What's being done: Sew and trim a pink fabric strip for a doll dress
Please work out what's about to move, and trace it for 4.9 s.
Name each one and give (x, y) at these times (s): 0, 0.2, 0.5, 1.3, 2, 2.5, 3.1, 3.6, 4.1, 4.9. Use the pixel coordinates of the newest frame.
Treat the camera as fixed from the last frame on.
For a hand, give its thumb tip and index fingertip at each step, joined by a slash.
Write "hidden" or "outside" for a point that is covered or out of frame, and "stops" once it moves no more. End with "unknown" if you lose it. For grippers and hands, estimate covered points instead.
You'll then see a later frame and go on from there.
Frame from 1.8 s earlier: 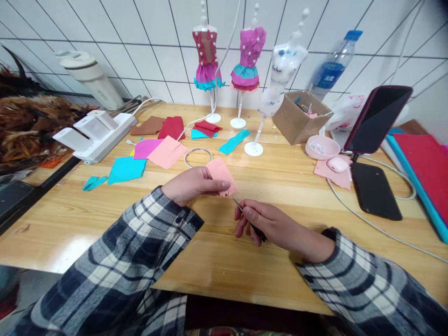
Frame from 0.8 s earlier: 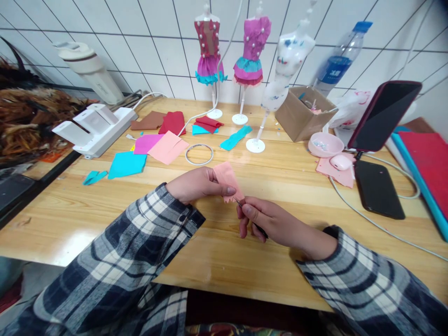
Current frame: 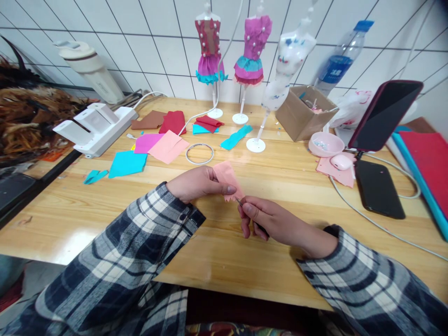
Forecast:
folded light pink fabric strip: (227, 177) (227, 177) (227, 177) (228, 165) (231, 174) (231, 174) (230, 174) (230, 173) (228, 167) (233, 164)
small black thread snips: (253, 218) (253, 218) (252, 217) (252, 206) (253, 209) (252, 210) (252, 208) (253, 208) (258, 203) (253, 207)
left hand: (238, 192)/(235, 199) (238, 192)/(235, 199) (238, 193)/(232, 200) (242, 175)/(235, 180) (243, 187)/(237, 195) (244, 188)/(235, 197) (242, 188)/(234, 196) (243, 188)/(234, 196) (242, 179)/(236, 184) (245, 172)/(242, 176)
right hand: (240, 203)/(244, 220) (240, 204)/(247, 220) (242, 203)/(250, 219) (248, 194)/(242, 210) (247, 195)/(245, 212) (246, 196)/(247, 213) (243, 197)/(250, 212) (244, 197)/(250, 210) (251, 192)/(252, 206) (252, 191)/(244, 200)

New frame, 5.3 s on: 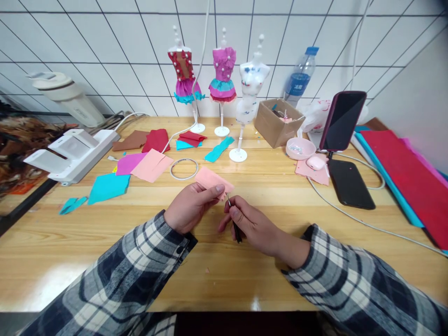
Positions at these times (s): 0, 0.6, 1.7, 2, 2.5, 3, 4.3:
small black thread snips: (234, 220) (234, 220) (236, 221) (237, 221) (238, 221) (244, 225) (244, 228)
left hand: (228, 187)/(224, 195) (229, 189)/(226, 200) (229, 190)/(226, 199) (227, 190)/(224, 197) (229, 192)/(226, 199) (221, 199)/(217, 202) (225, 202)/(222, 207)
right hand: (229, 206)/(228, 214) (229, 206)/(229, 214) (229, 206)/(230, 215) (230, 205)/(231, 215) (230, 206)/(231, 217) (235, 212)/(233, 225) (233, 219)/(233, 230)

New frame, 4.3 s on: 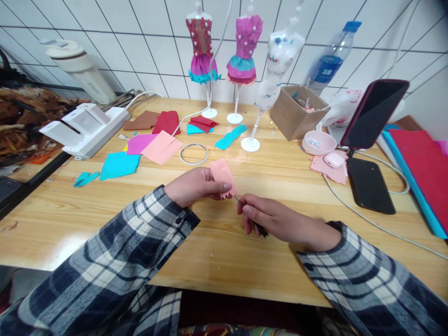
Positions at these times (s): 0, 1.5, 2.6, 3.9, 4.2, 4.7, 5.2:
folded light pink fabric strip: (223, 175) (224, 180) (225, 168) (229, 170) (229, 170) (229, 171) (219, 163)
small black thread snips: (252, 217) (252, 219) (246, 212) (248, 208) (248, 208) (249, 206) (251, 209)
left hand: (236, 189)/(231, 194) (237, 197)/(233, 199) (239, 177)/(236, 184) (246, 181)/(242, 193) (243, 181)/(245, 188) (244, 181)/(244, 190) (231, 175)/(228, 179)
right hand: (242, 207)/(240, 218) (244, 209)/(250, 225) (240, 195)/(239, 205) (242, 191)/(240, 199) (242, 191)/(241, 200) (241, 191)/(239, 199) (243, 195)/(242, 208)

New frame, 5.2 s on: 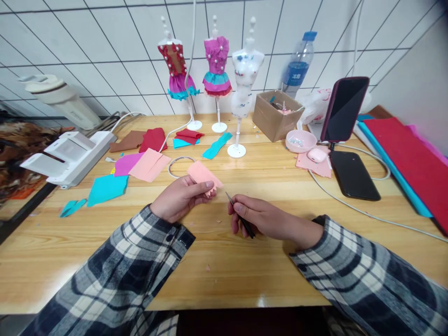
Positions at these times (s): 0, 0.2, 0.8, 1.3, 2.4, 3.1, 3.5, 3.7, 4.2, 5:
folded light pink fabric strip: (204, 175) (207, 180) (209, 186) (209, 186) (209, 188) (207, 177) (214, 181) stops
left hand: (217, 185)/(215, 190) (220, 192)/(217, 195) (221, 197)/(219, 201) (223, 198)/(221, 202) (222, 200)/(219, 206) (221, 185)/(219, 188) (228, 190)/(226, 196) stops
right hand: (231, 204)/(232, 216) (231, 207)/(231, 218) (230, 211)/(232, 222) (231, 210)/(234, 223) (230, 211)/(243, 224) (227, 203)/(230, 213) (229, 200)/(227, 207) (229, 200)/(228, 207) (229, 200)/(228, 209) (228, 201)/(230, 211)

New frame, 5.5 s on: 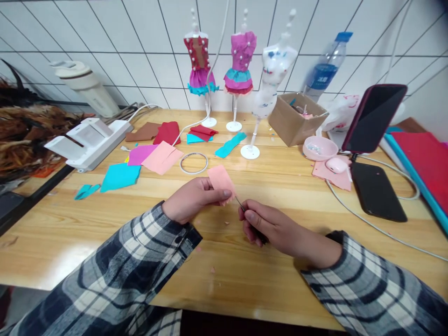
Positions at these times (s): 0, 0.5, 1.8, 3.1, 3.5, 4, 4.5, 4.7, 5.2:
small black thread snips: (252, 223) (252, 224) (253, 223) (250, 219) (249, 217) (249, 217) (250, 217) (260, 203) (266, 186)
left hand: (235, 194)/(230, 199) (236, 197)/(229, 203) (236, 199)/(231, 204) (234, 186)/(227, 192) (243, 193)/(238, 200) unknown
right hand: (245, 211)/(244, 225) (245, 211)/(244, 224) (245, 212)/(248, 227) (245, 206)/(245, 216) (244, 204)/(243, 213) (245, 203)/(244, 213) (245, 202)/(247, 214) (256, 192)/(254, 202) (255, 193)/(249, 185)

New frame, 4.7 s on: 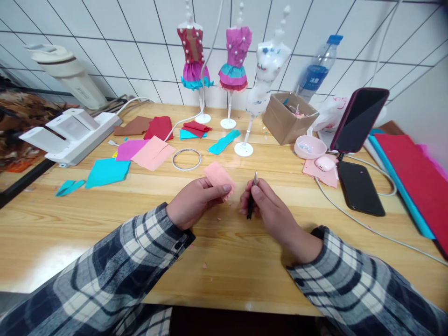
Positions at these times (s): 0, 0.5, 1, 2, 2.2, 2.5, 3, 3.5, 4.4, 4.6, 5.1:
folded light pink fabric strip: (219, 176) (220, 177) (229, 186) (231, 181) (231, 185) (232, 189) (228, 182) (229, 185) (220, 182) (226, 192) (228, 203)
small black thread snips: (252, 198) (258, 182) (260, 189) (264, 179) (267, 183) (264, 188) (262, 189) (257, 194) (239, 208) (234, 217) (235, 224)
left hand: (235, 187)/(228, 195) (235, 189)/(229, 196) (243, 199)/(238, 203) (236, 190)/(238, 189) (235, 191)/(236, 192) (234, 195)/(231, 192) (241, 196)/(240, 192) (243, 202)/(240, 194) (231, 202)/(224, 198) (230, 214)/(227, 207) (228, 224)/(225, 219)
right hand: (249, 187)/(246, 197) (247, 188)/(242, 181) (242, 197)/(245, 199) (250, 187)/(244, 189) (252, 187)/(247, 192) (245, 198)/(247, 202) (242, 196)/(242, 201) (238, 206)/(238, 208) (239, 204)/(240, 222) (234, 214)/(240, 232) (238, 227)/(236, 232)

